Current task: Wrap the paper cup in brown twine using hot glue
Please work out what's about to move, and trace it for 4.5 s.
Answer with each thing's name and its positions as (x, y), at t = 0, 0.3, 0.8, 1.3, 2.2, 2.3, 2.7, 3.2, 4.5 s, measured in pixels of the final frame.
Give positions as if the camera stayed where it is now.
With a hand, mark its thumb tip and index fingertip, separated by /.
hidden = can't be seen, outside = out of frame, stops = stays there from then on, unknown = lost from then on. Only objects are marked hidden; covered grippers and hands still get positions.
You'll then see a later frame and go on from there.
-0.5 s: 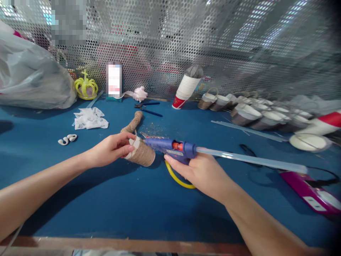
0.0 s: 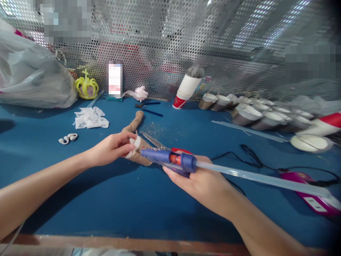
blue hot glue gun: (171, 160) (167, 164) (165, 166) (173, 155) (169, 143) (169, 142) (184, 123) hidden (182, 130)
left hand: (136, 145)/(139, 141) (136, 145)/(139, 141) (136, 145)/(140, 141) (136, 146)/(140, 142) (135, 147)/(138, 143) (135, 147)/(138, 143) (136, 148)/(139, 143) (136, 148)/(140, 144) (135, 167)/(134, 164)
right hand: (168, 163)/(166, 166) (163, 170)/(165, 173) (165, 168)/(167, 175) (170, 159)/(167, 166) (165, 151)/(165, 154) (164, 151)/(166, 156) (178, 127)/(181, 133) (158, 123)/(160, 132) (143, 128)/(144, 130)

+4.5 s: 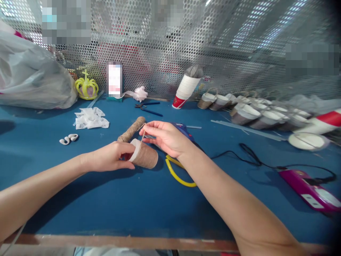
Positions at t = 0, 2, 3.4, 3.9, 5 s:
twine-wrapped paper cup: (144, 155) (142, 156) (144, 157) (141, 157) (134, 147)
bundle of brown twine: (132, 130) (132, 130) (132, 130) (132, 130) (140, 109)
right hand: (143, 127)/(145, 129) (143, 137)/(143, 140) (140, 140)/(142, 143) (143, 133)/(141, 136) (140, 100)/(140, 97)

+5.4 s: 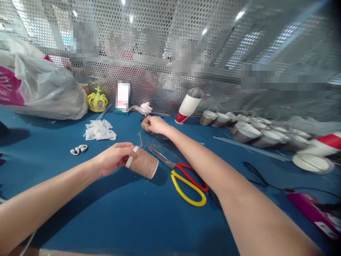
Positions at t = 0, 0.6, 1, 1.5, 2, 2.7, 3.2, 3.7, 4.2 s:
twine-wrapped paper cup: (143, 163) (143, 164) (152, 170) (153, 174) (153, 178) (153, 176) (150, 166) stops
blue hot glue gun: (187, 147) (187, 147) (187, 147) (187, 147) (187, 147) (183, 144) (199, 147) (183, 172) (180, 176)
bundle of brown twine: (140, 124) (131, 124) stops
left hand: (138, 155)/(133, 154) (139, 156)/(134, 156) (146, 170)/(141, 170) (146, 174)/(141, 176) (147, 170)/(145, 161) (145, 172)/(148, 163) (143, 167)/(144, 160) stops

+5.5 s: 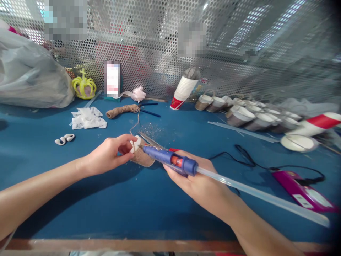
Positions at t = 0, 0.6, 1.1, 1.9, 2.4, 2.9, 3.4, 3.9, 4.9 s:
blue hot glue gun: (172, 160) (175, 157) (177, 155) (178, 152) (177, 151) (175, 158) (176, 153) (173, 163) (177, 152)
left hand: (134, 154)/(138, 142) (133, 154)/(139, 143) (131, 156)/(139, 144) (130, 158)/(139, 144) stops
right hand: (167, 163)/(170, 169) (168, 162)/(173, 169) (169, 161)/(172, 170) (171, 159)/(168, 163) (170, 159)/(166, 162) (170, 162)/(171, 169) (171, 160)/(170, 167) (168, 166)/(169, 170) (171, 159)/(167, 163)

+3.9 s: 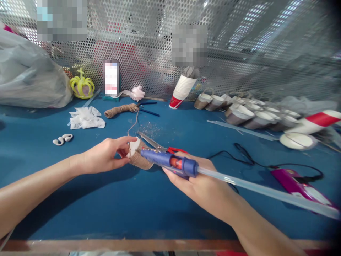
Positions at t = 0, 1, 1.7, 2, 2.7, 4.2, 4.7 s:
blue hot glue gun: (172, 162) (175, 151) (174, 149) (175, 152) (173, 158) (176, 128) (176, 128)
right hand: (167, 166)/(167, 169) (169, 159)/(166, 162) (169, 156)/(166, 160) (169, 157)/(164, 160) (168, 163)/(171, 170) (126, 124)/(127, 140) (142, 121)/(142, 129)

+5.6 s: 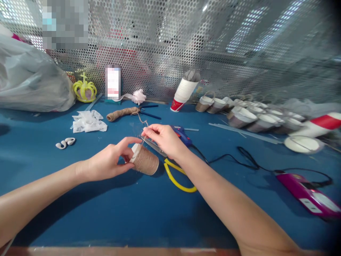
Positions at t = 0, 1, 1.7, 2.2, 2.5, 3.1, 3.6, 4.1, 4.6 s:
left hand: (131, 163)/(141, 143) (130, 165)/(142, 147) (131, 160)/(141, 146) (137, 165)/(136, 156) (137, 169)/(135, 168) (136, 165)/(136, 165) (138, 168)/(140, 163) (138, 163)/(137, 163) (138, 161)/(135, 166)
right hand: (142, 128)/(142, 137) (137, 135)/(138, 143) (143, 133)/(142, 140) (140, 155)/(140, 139) (142, 144)/(139, 143) (145, 144)/(145, 145) (145, 142)/(146, 148) (149, 139)/(149, 145) (141, 151)/(142, 154)

